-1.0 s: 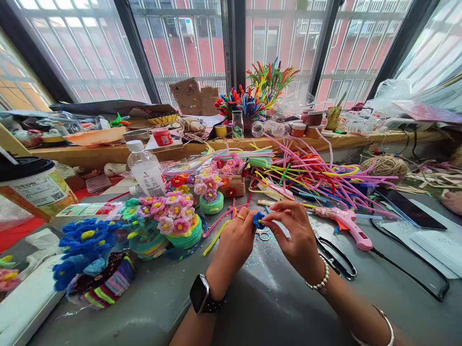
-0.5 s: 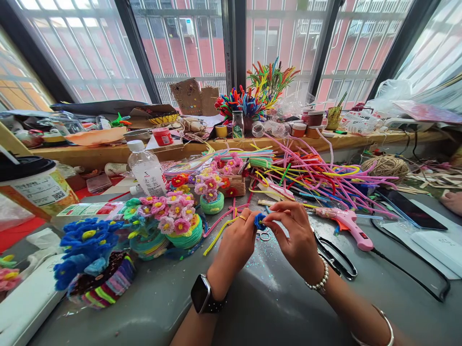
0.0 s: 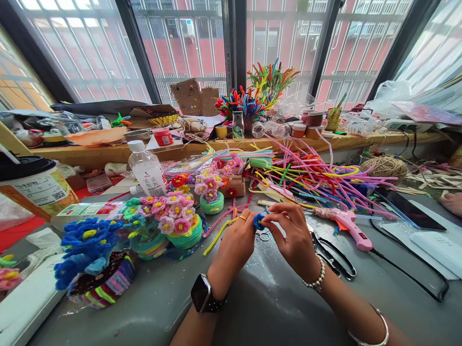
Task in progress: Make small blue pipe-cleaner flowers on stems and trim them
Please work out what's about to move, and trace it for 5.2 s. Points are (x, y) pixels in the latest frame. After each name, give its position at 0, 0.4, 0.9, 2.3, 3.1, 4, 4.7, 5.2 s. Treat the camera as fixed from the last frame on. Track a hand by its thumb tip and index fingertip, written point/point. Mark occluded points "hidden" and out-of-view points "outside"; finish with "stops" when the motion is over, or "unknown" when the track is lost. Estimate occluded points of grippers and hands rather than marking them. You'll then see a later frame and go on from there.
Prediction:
blue pipe-cleaner flower with stem: (258, 222) (257, 219) (253, 218) (240, 201) (231, 200) (222, 198) (220, 200) (219, 201)
small silver scissors: (263, 235) (263, 235) (263, 235) (263, 235) (263, 227) (242, 251) stops
left hand: (254, 225)/(260, 220) (254, 223)/(258, 219) (256, 224)/(264, 227) (246, 212)/(245, 213) (237, 208)/(236, 206) (229, 205)/(228, 203) (225, 204)/(222, 203) (225, 204)/(222, 203)
right hand: (268, 222)/(263, 220) (268, 223)/(263, 216) (258, 235)/(257, 217) (266, 229)/(264, 228) (276, 236)/(274, 239) (245, 267)/(248, 280) (237, 262)/(254, 272) (238, 261)/(254, 270)

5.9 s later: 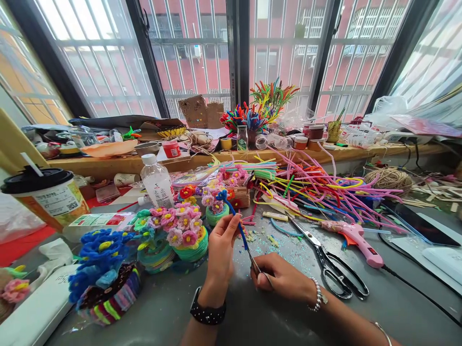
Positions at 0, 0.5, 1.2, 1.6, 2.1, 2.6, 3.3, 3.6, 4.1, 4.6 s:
small silver scissors: (254, 262) (254, 264) (257, 261) (260, 250) (265, 240) (259, 259) (260, 251) (266, 238) (264, 242) (261, 264)
left hand: (240, 218)/(238, 217) (236, 217)/(233, 216) (242, 220)/(239, 217) (238, 219)/(235, 220) (242, 220)/(243, 220) (246, 221)/(245, 221) (242, 219)/(241, 219) (248, 221)/(246, 221) (246, 221)/(249, 222) (244, 221)/(245, 221)
right hand: (258, 277)/(264, 287) (247, 277)/(268, 283) (257, 278)/(266, 281) (252, 260)/(272, 273) (263, 247)/(269, 265) (262, 273)/(262, 278) (251, 263)/(272, 267) (258, 248)/(267, 263) (261, 250)/(265, 270) (259, 279)/(265, 284)

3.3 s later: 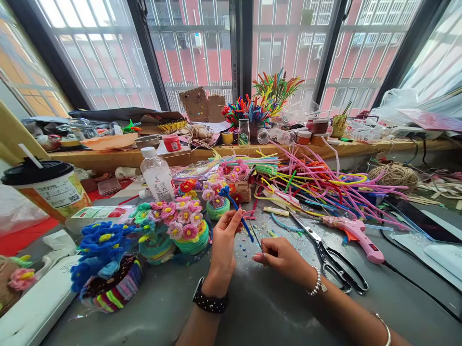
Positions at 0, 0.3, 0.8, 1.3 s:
small silver scissors: (260, 245) (267, 232) (264, 237) (261, 258)
right hand: (251, 256)/(272, 261) (258, 243)/(267, 257) (261, 244)/(265, 263) (259, 272)/(265, 277)

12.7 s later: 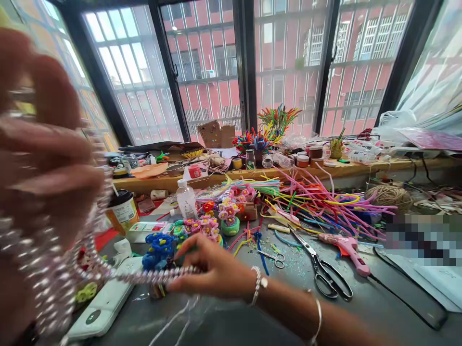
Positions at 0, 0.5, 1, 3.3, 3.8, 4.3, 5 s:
string of pearl beads: (83, 264) (170, 285) (248, 303) (218, 318) (245, 326) (236, 313) (213, 304)
right hand: (172, 304)/(176, 267) outside (213, 270)/(210, 264) unknown

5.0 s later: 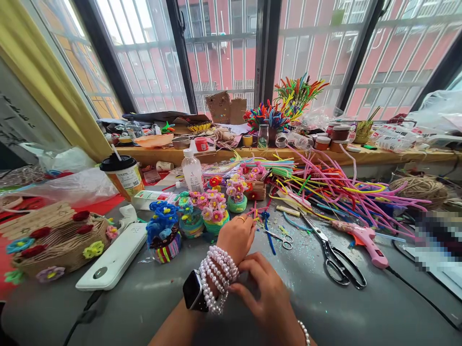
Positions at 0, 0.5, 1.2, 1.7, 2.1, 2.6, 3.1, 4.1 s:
blue pipe-cleaner flower with stem: (268, 232) (268, 232) (268, 232) (268, 232) (274, 216) (274, 211) (277, 212) (278, 218)
short yellow pipe cleaner: (245, 224) (245, 224) (245, 224) (253, 223) (259, 214) (263, 208) (266, 205) (271, 214)
string of pearl beads: (217, 276) (186, 288) (223, 264) (222, 262) (219, 265) (222, 262) (234, 259) (239, 262)
left hand: (255, 227)/(254, 229) (237, 233)/(237, 239) (252, 226)/(249, 209) (241, 227)/(245, 225) (247, 222)/(247, 212) (255, 215)/(253, 205) (261, 211)/(261, 211) (271, 218)/(270, 219)
right hand: (232, 286)/(234, 279) (230, 320)/(226, 290) (281, 235)/(282, 234) (269, 227)/(273, 227) (280, 225)/(279, 226) (272, 216)/(273, 217) (270, 217)/(267, 218) (274, 211)/(269, 211)

